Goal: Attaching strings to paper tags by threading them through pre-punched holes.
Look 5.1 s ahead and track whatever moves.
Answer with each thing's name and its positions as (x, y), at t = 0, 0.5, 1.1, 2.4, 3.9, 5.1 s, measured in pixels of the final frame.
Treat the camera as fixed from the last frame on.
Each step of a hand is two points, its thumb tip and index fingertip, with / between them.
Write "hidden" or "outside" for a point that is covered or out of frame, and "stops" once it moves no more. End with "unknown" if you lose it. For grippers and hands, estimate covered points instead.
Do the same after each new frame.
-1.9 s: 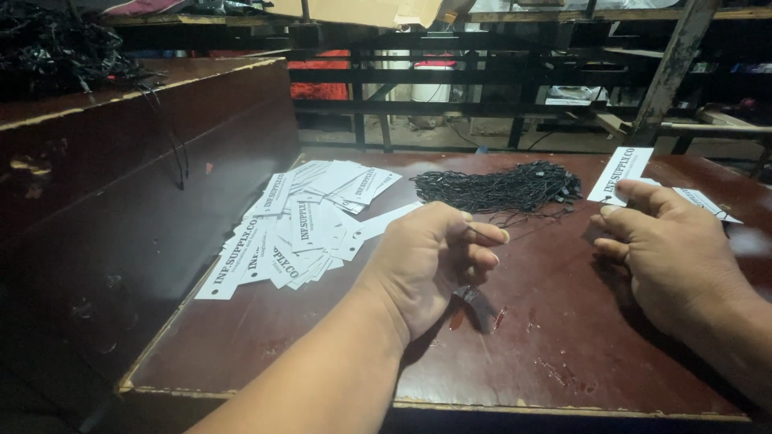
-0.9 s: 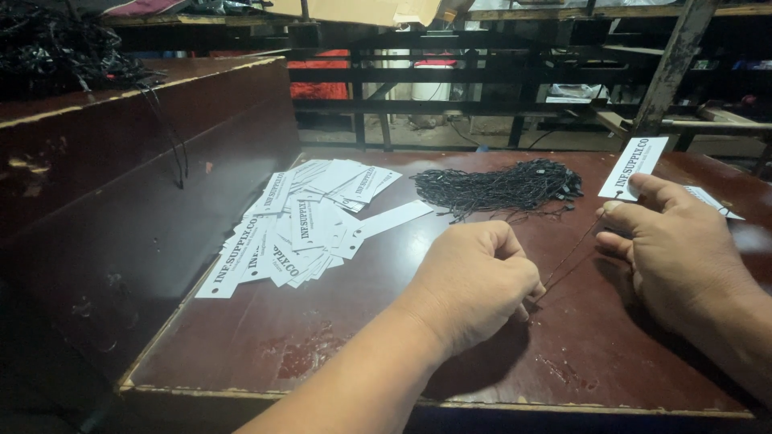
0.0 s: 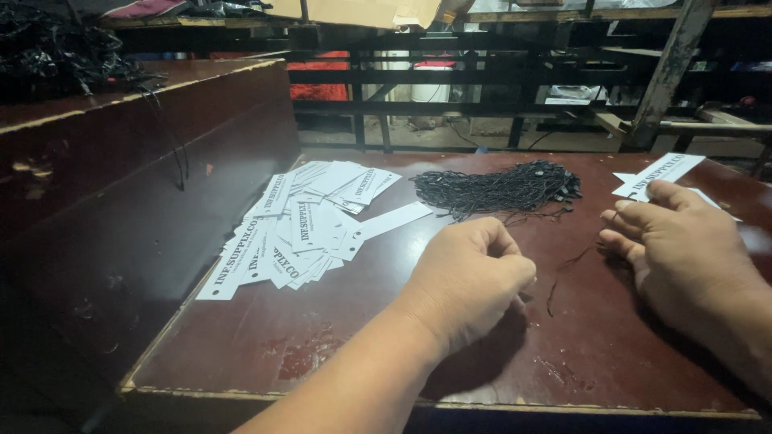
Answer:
white printed paper tag: (659, 176) (702, 202) (716, 211) stops
black tag string: (564, 270) (654, 243) (743, 244) hidden hidden hidden
left hand: (514, 275)/(515, 279) (509, 265)/(507, 269) (507, 262)/(507, 268) (508, 264)/(507, 270) (523, 277)/(535, 253) (461, 224)/(477, 216)
right hand: (630, 238)/(649, 183) (708, 197)/(759, 172) (568, 233)/(565, 203) (579, 240)/(564, 238) (575, 261)/(586, 226) (657, 223)/(651, 210)

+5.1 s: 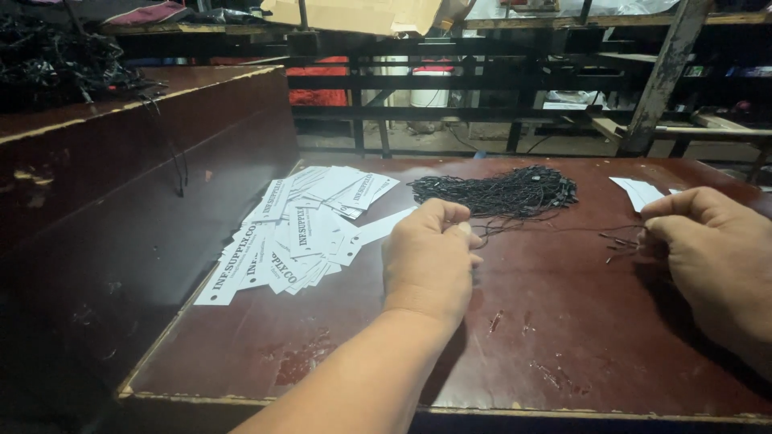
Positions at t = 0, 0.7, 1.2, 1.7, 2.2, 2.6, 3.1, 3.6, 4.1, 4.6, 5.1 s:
black tag string: (557, 229) (519, 243) (510, 251) (517, 245) (516, 250) (520, 253) (521, 254) (518, 239) stops
white printed paper tag: (227, 271) (227, 271) (227, 271) (227, 271) (227, 271) (227, 271) (227, 271) (227, 271) (227, 271) (210, 291) (214, 291)
left hand: (457, 228)/(474, 220) (503, 233)/(506, 219) (514, 231)/(502, 200) (509, 237)/(505, 259) (510, 238)/(503, 265) (511, 243)/(505, 270) (510, 246)/(502, 273) (380, 217)/(372, 219) (333, 231)/(285, 241) (323, 233)/(291, 240) (284, 240)/(280, 239)
right hand: (651, 227)/(644, 214) (527, 273)/(524, 245) (507, 268)/(496, 276) (521, 241)/(519, 258) (521, 245)/(516, 256) (517, 263)/(516, 257) (514, 262)/(519, 271) (526, 248)/(531, 260) stops

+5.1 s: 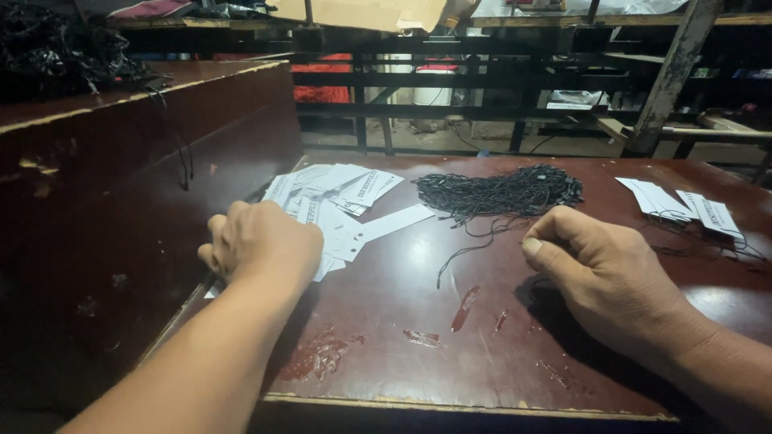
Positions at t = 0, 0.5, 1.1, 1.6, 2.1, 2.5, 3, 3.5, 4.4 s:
white printed paper tag: (217, 286) (335, 183) (488, 237) (498, 226) (480, 238) (497, 270) (504, 280) (505, 285) (593, 244)
left hand: (287, 236)/(283, 235) (307, 196)/(301, 207) (446, 226)/(452, 209) (472, 205)/(462, 192) (460, 193)/(457, 192) (498, 227)/(511, 223) (506, 233)/(529, 245) (512, 234)/(534, 239) (502, 244)/(511, 257)
right hand: (532, 247)/(534, 262) (533, 246)/(535, 261) (539, 236)/(538, 251) (539, 235)/(543, 255) (542, 229)/(543, 250) (538, 240)/(533, 248) (536, 242)/(528, 252) (531, 243)/(526, 253) (523, 271)/(529, 260)

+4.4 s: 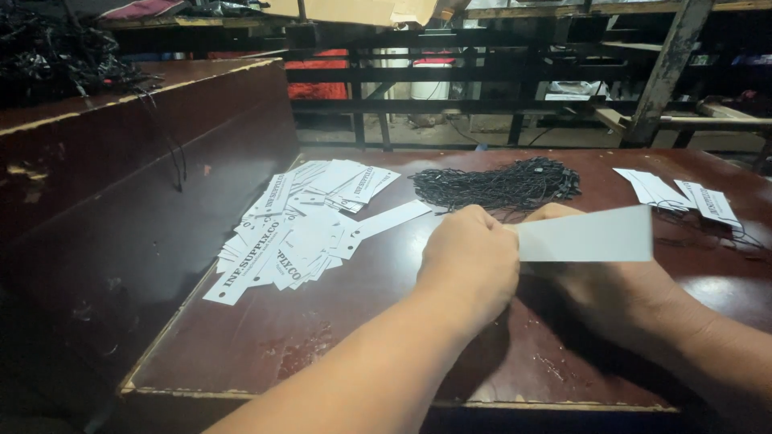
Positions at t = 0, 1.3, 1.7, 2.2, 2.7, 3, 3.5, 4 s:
black tag string: hidden (513, 233) (515, 237) (506, 229) (540, 225) (538, 235) (535, 218) (541, 220)
white printed paper tag: (585, 236) (592, 186) (586, 186) (587, 187) (625, 174) (635, 170) (650, 168) (660, 166)
left hand: (497, 238)/(507, 251) (486, 234)/(490, 238) (495, 220)/(490, 229) (483, 227)/(480, 229) (514, 247)/(517, 244) (515, 261)/(511, 244) (470, 240)/(466, 259) (466, 243)/(465, 259)
right hand: (519, 264)/(525, 254) (544, 215)/(547, 253) (539, 216)/(542, 259) (539, 216)/(546, 252) (576, 194)/(546, 219) (591, 187)/(563, 210) (592, 194)/(569, 217) (581, 197)/(589, 211)

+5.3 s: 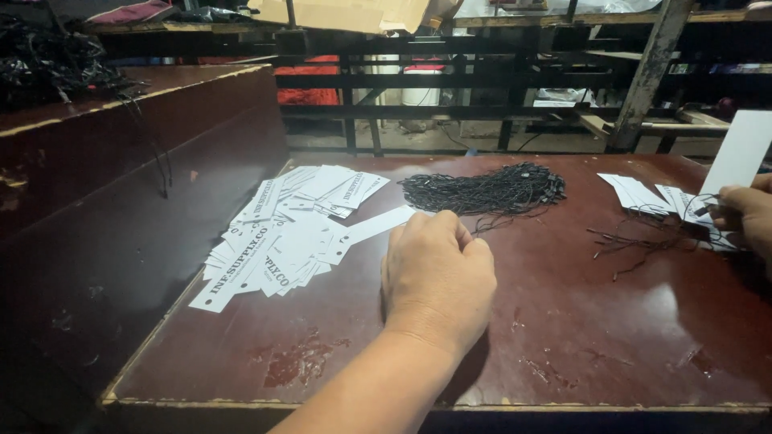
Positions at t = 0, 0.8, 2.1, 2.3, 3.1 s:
black tag string: (663, 239) (584, 227) hidden hidden hidden
white printed paper tag: (738, 160) (606, 170) (678, 208) stops
left hand: (466, 248)/(469, 265) (622, 273)/(616, 268) (497, 257)/(465, 252) (522, 263)/(481, 243) (515, 256)/(481, 238)
right hand: (722, 191)/(732, 191) (594, 214)/(614, 212) (558, 219)/(560, 214) (551, 217)/(548, 205) (548, 218)/(556, 202)

